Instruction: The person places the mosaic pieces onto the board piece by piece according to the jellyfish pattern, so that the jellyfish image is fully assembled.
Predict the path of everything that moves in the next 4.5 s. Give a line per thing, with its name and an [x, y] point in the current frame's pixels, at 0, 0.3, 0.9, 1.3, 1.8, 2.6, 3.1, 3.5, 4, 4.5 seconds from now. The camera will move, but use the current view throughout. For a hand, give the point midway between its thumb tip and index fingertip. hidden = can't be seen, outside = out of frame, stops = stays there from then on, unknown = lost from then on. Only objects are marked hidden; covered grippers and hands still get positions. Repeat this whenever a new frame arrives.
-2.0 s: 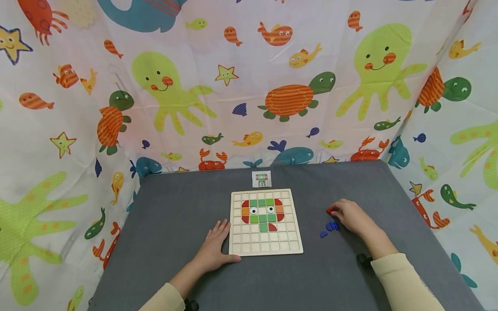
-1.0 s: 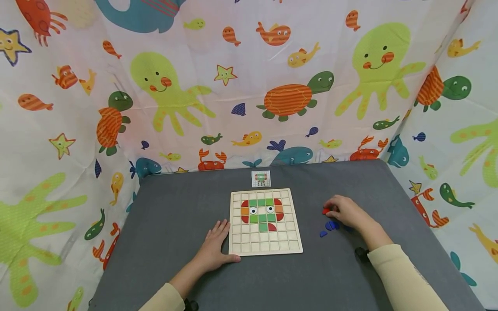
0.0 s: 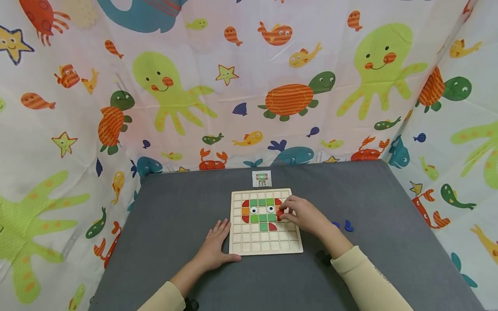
red quarter-circle mosaic piece: [280, 213] [267, 220] [255, 227] stops
right hand: [281, 213] [267, 220] [256, 228] [256, 229] [256, 227] [303, 221] [341, 224] [347, 228] stops

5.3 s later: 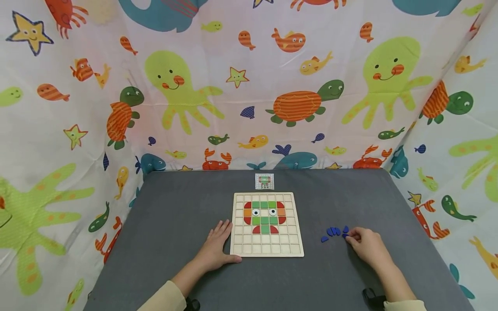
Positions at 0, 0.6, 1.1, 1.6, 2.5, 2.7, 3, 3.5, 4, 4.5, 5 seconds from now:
blue semicircle mosaic piece: [347, 236] [348, 236] [344, 234] [312, 230] [278, 236] stops
right hand: [348, 236] [348, 237] [344, 234] [313, 230] [279, 237] [278, 238] [278, 238] [277, 237] [276, 236] [304, 230] [326, 237]

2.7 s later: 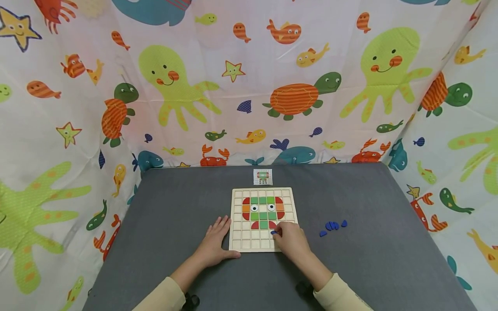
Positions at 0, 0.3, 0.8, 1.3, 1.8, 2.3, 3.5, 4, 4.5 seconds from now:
blue semicircle mosaic piece: [322, 234] [322, 234] [322, 234] [322, 234] [322, 234] [322, 234] [309, 233] [279, 240] [274, 240]
right hand: [277, 233] [276, 233] [275, 232] [274, 231] [302, 225] [324, 231] [311, 233] [281, 241] [278, 241]

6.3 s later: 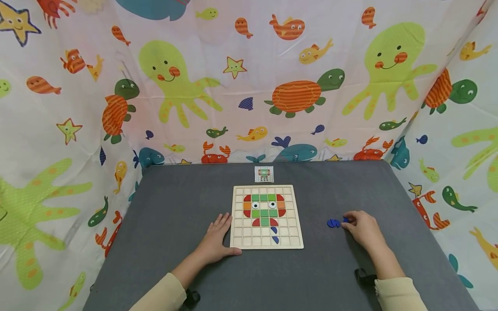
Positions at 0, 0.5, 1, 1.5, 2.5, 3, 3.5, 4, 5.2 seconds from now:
blue semicircle mosaic piece: [345, 220] [340, 217] [304, 221] [274, 226] [266, 229] stops
right hand: [343, 220] [336, 216] [301, 221] [272, 227] [264, 232] [265, 230] [295, 222] [334, 220] [338, 224]

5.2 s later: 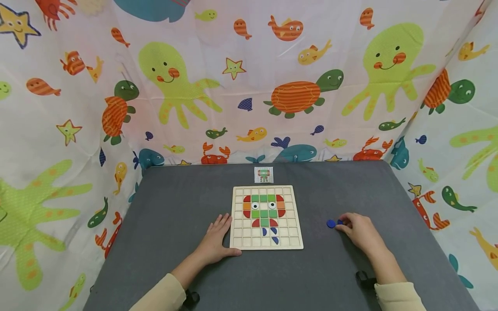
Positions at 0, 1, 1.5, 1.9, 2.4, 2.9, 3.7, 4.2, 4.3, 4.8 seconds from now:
blue semicircle mosaic piece: [340, 222] [299, 226] [282, 230] [270, 236] [267, 240] stops
right hand: [337, 224] [298, 227] [281, 232] [269, 237] [265, 242] unknown

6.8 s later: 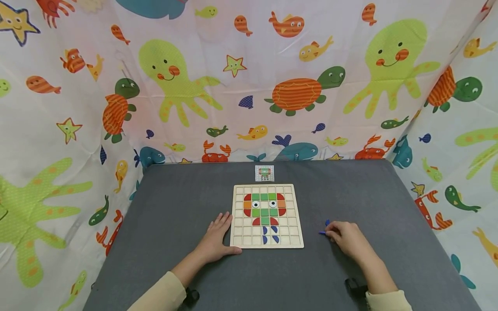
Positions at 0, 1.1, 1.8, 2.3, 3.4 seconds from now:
blue semicircle mosaic piece: [323, 233] [322, 232] [314, 229] [287, 225] [257, 230]
right hand: [327, 232] [321, 233] [313, 229] [286, 226] [257, 231]

